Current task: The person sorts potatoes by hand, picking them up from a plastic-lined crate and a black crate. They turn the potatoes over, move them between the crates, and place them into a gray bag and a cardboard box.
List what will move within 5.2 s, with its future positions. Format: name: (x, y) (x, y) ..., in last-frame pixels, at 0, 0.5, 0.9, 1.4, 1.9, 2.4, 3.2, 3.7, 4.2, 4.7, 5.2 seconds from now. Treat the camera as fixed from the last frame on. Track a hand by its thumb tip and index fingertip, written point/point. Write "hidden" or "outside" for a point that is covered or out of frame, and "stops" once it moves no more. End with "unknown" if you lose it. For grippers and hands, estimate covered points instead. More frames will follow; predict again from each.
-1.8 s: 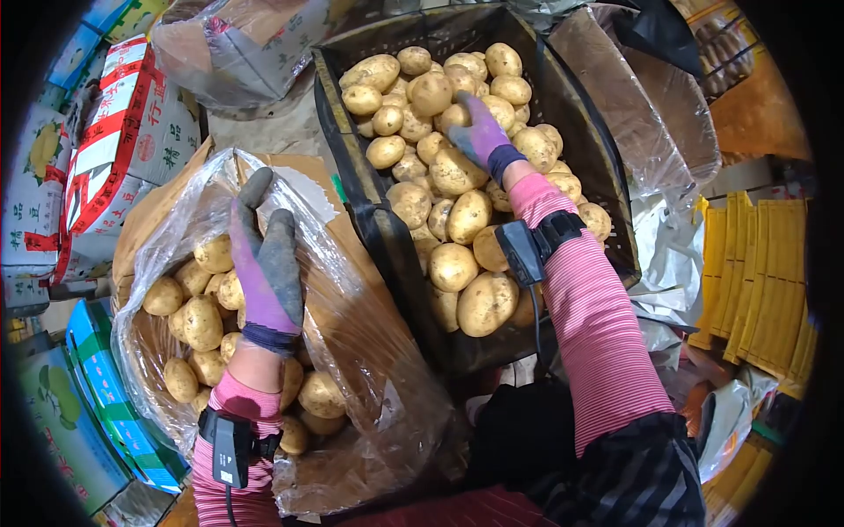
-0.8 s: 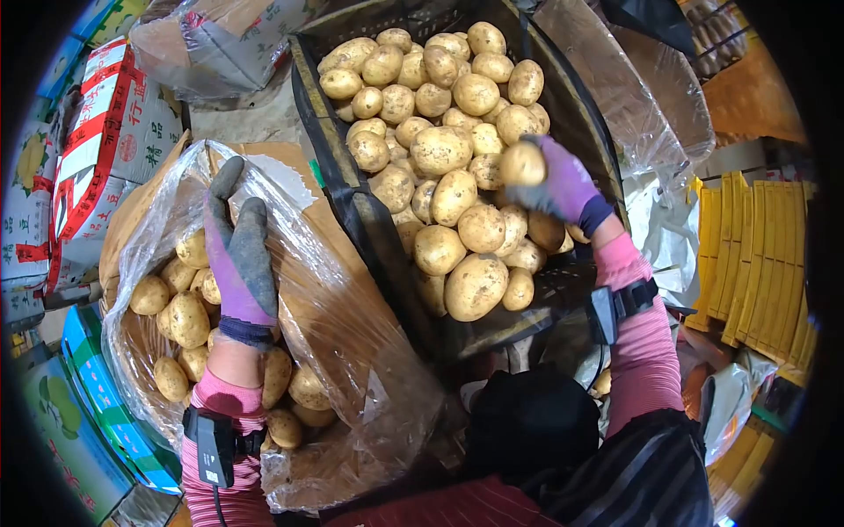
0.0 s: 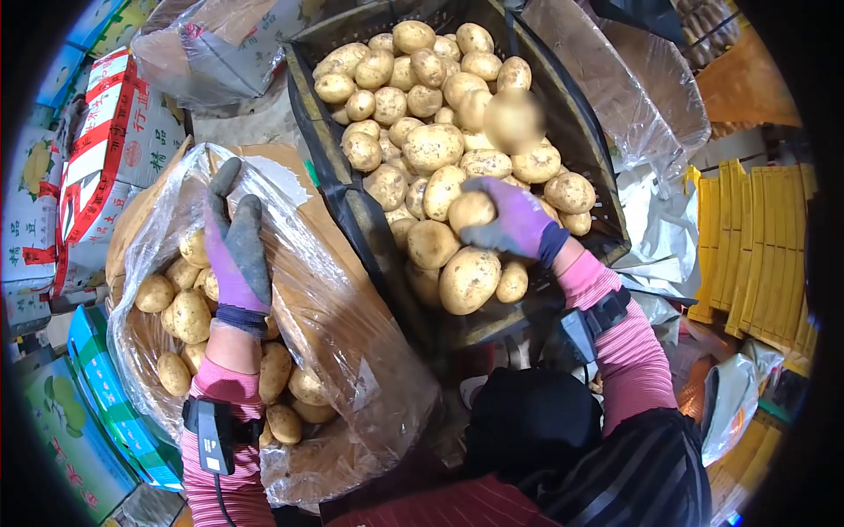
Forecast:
round yellow potato: (472, 213) (487, 109) (466, 93) stops
round yellow potato: (433, 244) (433, 244) (433, 244) (428, 244) (427, 245) (453, 228) (508, 124) (515, 130) stops
large oval potato: (470, 279) (470, 279) (470, 279) (470, 279) (470, 279) (470, 279) (470, 279) (457, 273) (438, 249) stops
small oval potato: (512, 282) (512, 282) (512, 282) (512, 282) (512, 282) (512, 282) (512, 282) (512, 282) (512, 282) (512, 281) (455, 304)
right hand: (466, 226)/(471, 180) (525, 93)/(472, 106) (468, 175)/(468, 153) (435, 250)/(427, 216) (446, 265)/(433, 221) (463, 260)/(450, 203) (523, 98)/(507, 88) (480, 276)/(461, 222) (565, 204)/(568, 160) (518, 288)/(529, 258) (520, 222)/(523, 196)

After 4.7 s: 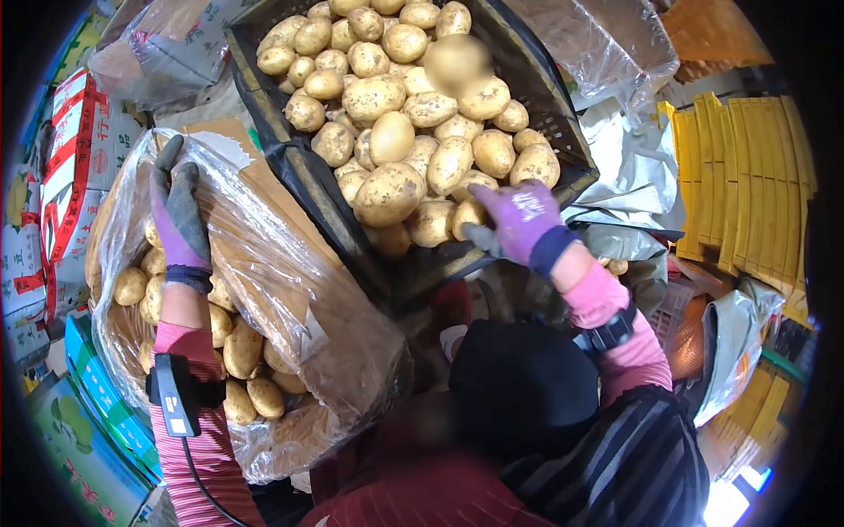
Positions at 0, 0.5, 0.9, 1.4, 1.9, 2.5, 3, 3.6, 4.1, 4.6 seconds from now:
large blemished potato: (373, 97) (373, 97) (373, 97) hidden hidden (339, 98) (521, 140) (589, 207) hidden hidden
small oval potato: (470, 219) (414, 250) (414, 250) (414, 250) (414, 250) (414, 250) (414, 250) (414, 250) (414, 250) hidden
left hand: (185, 163)/(178, 140) (185, 166)/(179, 141) (184, 165)/(177, 141) (186, 166)/(180, 140) (186, 165)/(179, 140) (184, 165)/(179, 140) (219, 206)/(163, 179) (330, 369)/(301, 329) (331, 370)/(303, 329) (326, 363)/(299, 330)
right hand: (472, 223)/(483, 191) (463, 153)/(465, 127) (493, 82)/(501, 59) (336, 129)/(318, 116) (311, 116)/(300, 92) (313, 138)/(328, 61) (610, 195)/(552, 93) (656, 174)/(624, 162) (687, 183)/(613, 118) (240, 407)/(200, 309)

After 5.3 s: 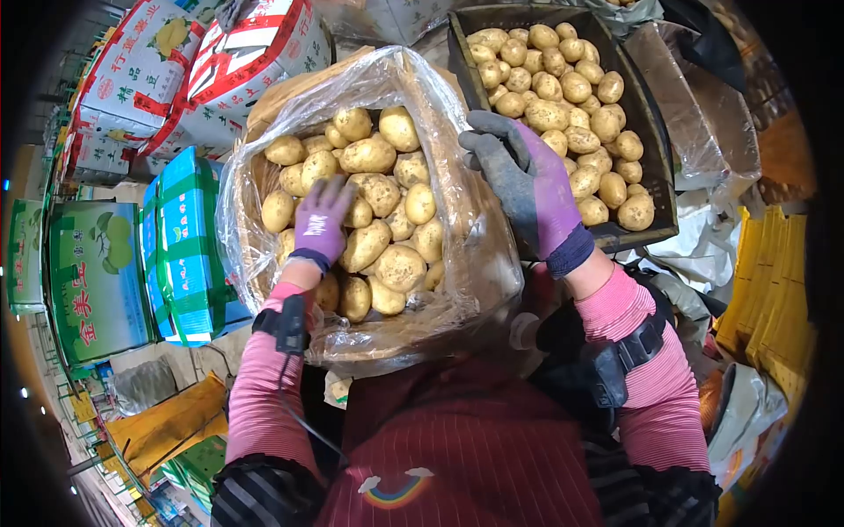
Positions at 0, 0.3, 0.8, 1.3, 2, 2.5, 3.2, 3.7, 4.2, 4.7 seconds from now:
long pale potato: hidden hidden (405, 198) (509, 92) (510, 104) stops
pale yellow potato: (419, 202) (419, 202) (419, 202) (419, 202) (410, 214) (400, 227) (587, 219) hidden hidden hidden
oval yellow potato: (319, 171) (319, 171) (319, 171) (319, 171) (319, 171) (319, 171) (319, 171) (319, 171) (319, 171) (352, 188)
left hand: (338, 217)/(349, 184) (355, 221)/(357, 185) (367, 189)/(418, 184) (349, 213)/(357, 198) (437, 202)/(424, 176) (392, 241)/(400, 195) (471, 322)/(447, 264) (345, 258)/(335, 232) (319, 187)/(302, 154) (343, 183)/(349, 159)
right hand: (476, 142)/(471, 124) (475, 144)/(468, 124) (440, 247)/(437, 170) (565, 99)/(548, 90) (494, 120)/(487, 107) (447, 270)/(442, 193) (605, 191)/(594, 157) (502, 194)/(498, 155) (481, 203)/(470, 162) (471, 208)/(465, 166)

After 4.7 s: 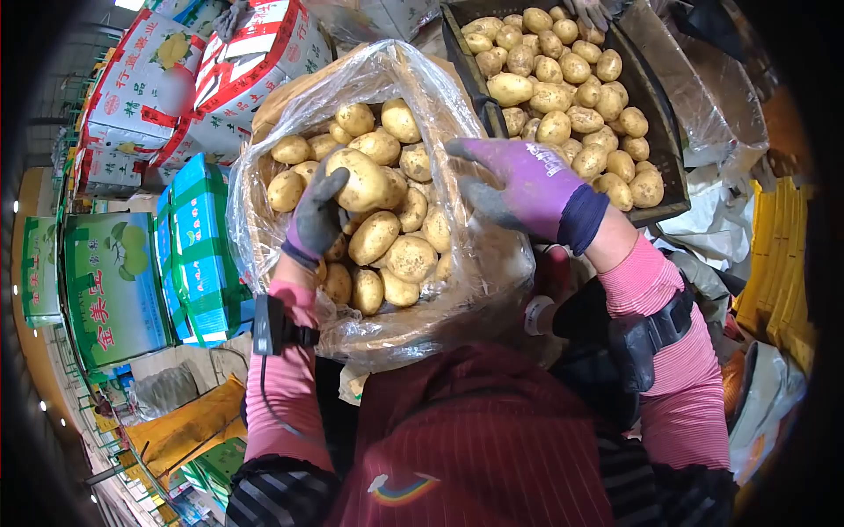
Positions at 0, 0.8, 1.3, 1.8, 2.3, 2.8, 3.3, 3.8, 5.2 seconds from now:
oval yellow potato: (356, 179) (522, 124) stops
left hand: (343, 171)/(350, 150) (459, 320)/(448, 281) (445, 319)/(441, 282) (459, 319)/(440, 275) (452, 315)/(438, 279) (307, 284)/(281, 244) (308, 270)/(302, 244) (378, 287)/(377, 278) (452, 340)/(441, 297)
right hand: (467, 184)/(460, 145) (590, 85)/(604, 63) (479, 345)/(478, 296) (357, 478)/(391, 468) (318, 363)/(319, 316) (416, 160)/(421, 130) (415, 168)/(418, 132) (403, 179)/(408, 145) (440, 233)/(427, 132)

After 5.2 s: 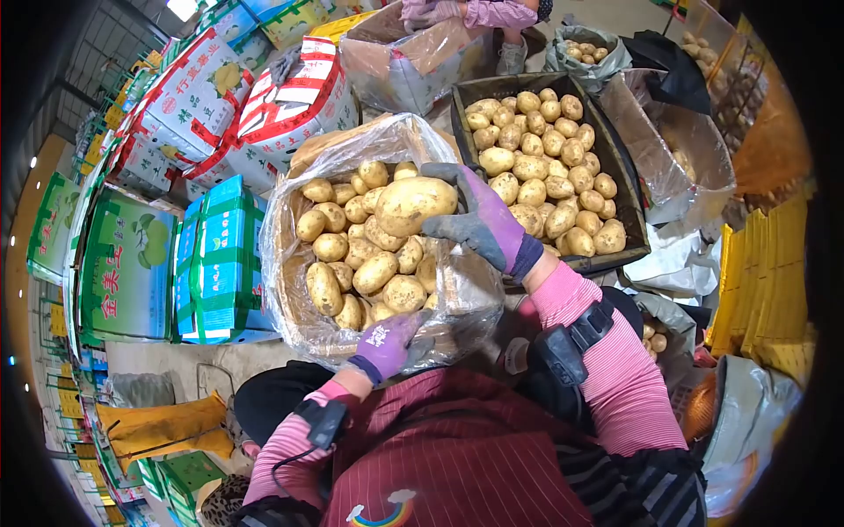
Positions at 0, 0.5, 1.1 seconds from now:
large oblong potato: (415, 206) (448, 190) (624, 262)
right hand: (425, 226)/(425, 172) (491, 165)/(440, 174) (643, 261)/(630, 251)

